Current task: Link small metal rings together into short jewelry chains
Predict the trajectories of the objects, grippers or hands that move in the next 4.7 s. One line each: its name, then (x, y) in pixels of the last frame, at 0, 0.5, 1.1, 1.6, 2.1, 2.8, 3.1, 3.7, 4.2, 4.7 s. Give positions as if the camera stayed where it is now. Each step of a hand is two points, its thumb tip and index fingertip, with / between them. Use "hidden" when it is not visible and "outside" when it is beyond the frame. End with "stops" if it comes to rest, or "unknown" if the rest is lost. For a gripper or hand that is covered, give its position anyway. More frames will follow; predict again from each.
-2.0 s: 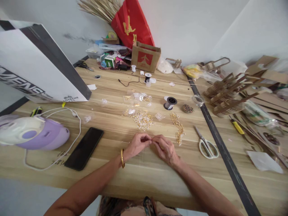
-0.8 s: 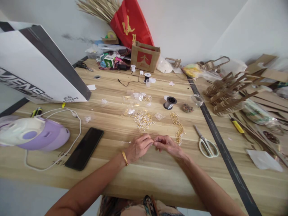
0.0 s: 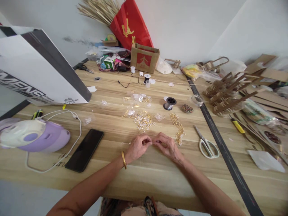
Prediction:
right hand: (155, 143)/(152, 144) (154, 141)/(154, 144) (155, 141)/(154, 144) (155, 142)/(154, 144) (156, 140)/(156, 141) (156, 138)/(157, 139) (156, 140)/(155, 141) (156, 143)/(153, 141) (157, 145)/(151, 142) (158, 143)/(156, 140)

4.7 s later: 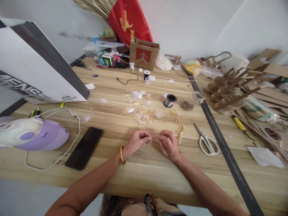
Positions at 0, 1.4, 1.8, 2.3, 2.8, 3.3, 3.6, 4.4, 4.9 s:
right hand: (158, 141)/(156, 137) (155, 142)/(151, 141) (154, 144)/(151, 142) (153, 145)/(151, 144) (154, 142)/(151, 141) (152, 139)/(151, 138) (152, 140)/(150, 139) (153, 140)/(151, 141) (153, 139)/(153, 139)

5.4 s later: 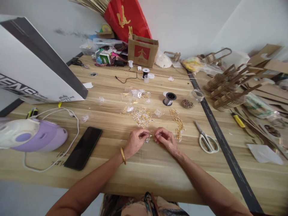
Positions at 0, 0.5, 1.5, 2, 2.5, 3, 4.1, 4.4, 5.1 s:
left hand: (148, 136)/(150, 135) (149, 135)/(149, 138) (153, 138)/(149, 134) (153, 137)/(150, 139) (150, 135)/(149, 137) (149, 137)/(150, 139) (152, 139)/(153, 142) (151, 141)/(152, 142) (150, 139)/(150, 140)
right hand: (157, 135)/(156, 137) (157, 136)/(156, 137) (154, 139)/(153, 141) (154, 142)/(150, 140) (154, 142)/(150, 143) (154, 143)/(149, 141) (153, 138)/(152, 140) stops

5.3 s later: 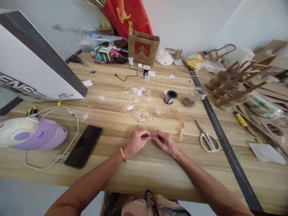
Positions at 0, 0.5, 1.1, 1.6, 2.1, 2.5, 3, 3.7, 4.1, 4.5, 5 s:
right hand: (153, 139)/(151, 139) (154, 137)/(153, 139) (153, 138)/(153, 139) (153, 137)/(153, 140) (157, 133)/(157, 135) (159, 131)/(157, 133) (157, 132)/(157, 135) (155, 137)/(150, 129) (153, 138)/(150, 136) (152, 140)/(152, 138) (153, 138)/(152, 139)

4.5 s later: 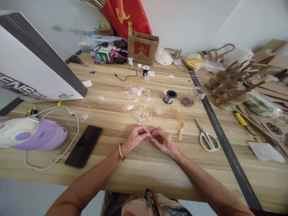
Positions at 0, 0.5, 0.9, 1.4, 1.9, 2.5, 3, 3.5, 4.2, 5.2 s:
right hand: (151, 140)/(151, 137) (153, 137)/(151, 138) (154, 136)/(151, 136) (153, 137)/(152, 137) (154, 137)/(153, 137) (154, 136)/(153, 136) (154, 137)/(151, 137) (154, 138)/(151, 138) (154, 138)/(151, 138) (156, 135)/(155, 136)

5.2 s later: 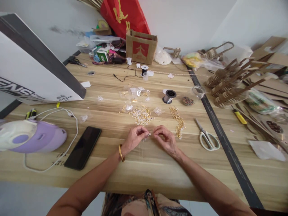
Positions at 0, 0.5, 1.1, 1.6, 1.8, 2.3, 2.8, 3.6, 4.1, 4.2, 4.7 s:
right hand: (155, 136)/(154, 137) (154, 137)/(154, 138) (155, 134)/(153, 132) (150, 137)/(151, 135) (153, 134)/(152, 135) (155, 133)/(151, 127) (154, 134)/(151, 135) (154, 136)/(150, 140) (157, 133)/(154, 132) (157, 133)/(153, 133) (157, 132)/(156, 134)

